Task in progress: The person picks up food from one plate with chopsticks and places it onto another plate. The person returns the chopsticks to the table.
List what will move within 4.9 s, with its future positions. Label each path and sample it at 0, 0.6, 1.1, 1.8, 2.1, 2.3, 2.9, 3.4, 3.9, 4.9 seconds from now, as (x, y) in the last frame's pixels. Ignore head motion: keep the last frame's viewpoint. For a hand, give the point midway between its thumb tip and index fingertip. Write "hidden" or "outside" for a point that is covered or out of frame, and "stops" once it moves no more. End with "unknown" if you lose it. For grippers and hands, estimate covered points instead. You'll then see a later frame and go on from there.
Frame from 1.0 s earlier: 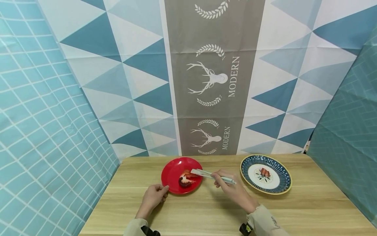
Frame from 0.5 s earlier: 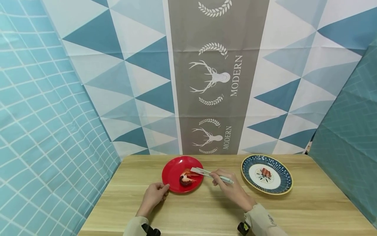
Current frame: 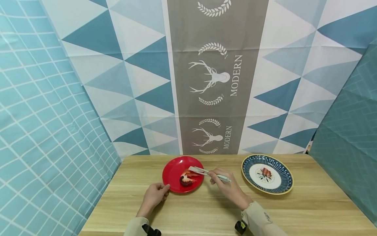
pale green chopsticks: (213, 175) (214, 176) (222, 181) (259, 188) (276, 190) (284, 191) (294, 189) (294, 189) (292, 187) (297, 186)
right hand: (205, 177) (207, 177) (217, 180) (255, 186) (274, 186) (281, 187) (290, 187) (290, 188) (289, 188) (297, 182)

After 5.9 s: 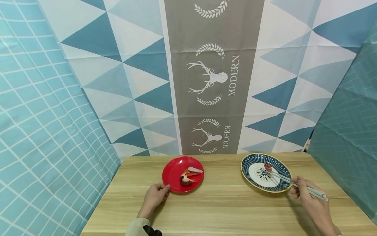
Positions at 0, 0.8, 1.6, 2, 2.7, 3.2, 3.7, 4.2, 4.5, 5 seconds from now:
pale green chopsticks: (296, 184) (297, 183) (293, 184) (290, 184) (288, 184) (283, 181) (279, 180) (275, 179) (273, 179) (271, 179)
red striped meat piece: (267, 168) (266, 165) (261, 166) (258, 166) (256, 166) (252, 164) (247, 163) (244, 164) stops
right hand: (294, 180) (294, 178) (290, 178) (287, 178) (285, 178) (280, 176) (276, 175) (271, 175) (269, 175) (267, 176)

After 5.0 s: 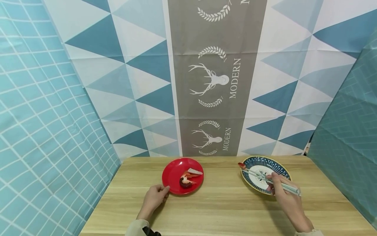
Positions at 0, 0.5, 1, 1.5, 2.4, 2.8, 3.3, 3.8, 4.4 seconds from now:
pale green chopsticks: (272, 181) (268, 179) (264, 178) (261, 178) (256, 178) (255, 177) (255, 178) (252, 177) (247, 178)
red striped meat piece: (242, 165) (238, 163) (235, 163) (231, 163) (227, 163) (227, 163) (225, 163) (223, 163) (218, 165)
right hand: (268, 178) (264, 175) (260, 174) (256, 175) (253, 174) (252, 174) (251, 174) (248, 173) (243, 175)

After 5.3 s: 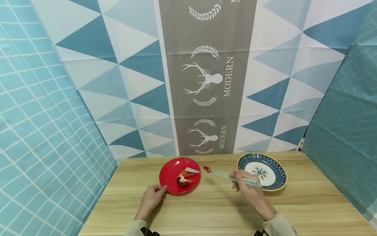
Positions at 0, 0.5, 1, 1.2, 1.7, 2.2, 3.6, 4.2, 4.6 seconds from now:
pale green chopsticks: (234, 178) (231, 180) (229, 181) (228, 181) (226, 181) (222, 182) (216, 183) (213, 183) (212, 182)
red striped meat piece: (207, 169) (205, 172) (202, 172) (201, 172) (199, 174) (195, 177) (193, 178) stops
right hand: (230, 176) (228, 179) (225, 179) (224, 180) (222, 180) (218, 180) (212, 183) (209, 182) (207, 181)

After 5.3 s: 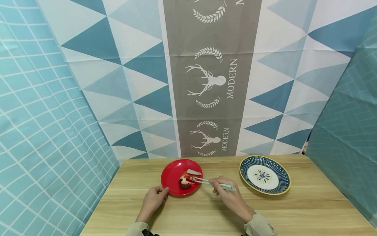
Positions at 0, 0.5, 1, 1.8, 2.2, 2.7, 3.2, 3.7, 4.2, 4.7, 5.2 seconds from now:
pale green chopsticks: (214, 184) (213, 185) (218, 188) (232, 190) (238, 188) (246, 188) (251, 186) (259, 187) (264, 187) stops
right hand: (207, 184) (207, 186) (213, 186) (225, 189) (233, 186) (243, 186) (247, 184) (254, 184) (260, 184) (261, 185) (260, 187)

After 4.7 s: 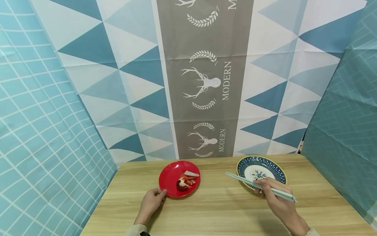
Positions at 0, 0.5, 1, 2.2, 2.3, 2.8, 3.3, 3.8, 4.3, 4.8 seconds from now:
pale green chopsticks: (260, 187) (260, 189) (257, 193) (250, 197) (251, 197) (250, 198) (247, 202) (245, 204) (241, 207) (235, 212)
right hand: (256, 184) (256, 187) (251, 190) (242, 199) (242, 199) (242, 200) (238, 204) (235, 208) (233, 214) (232, 223)

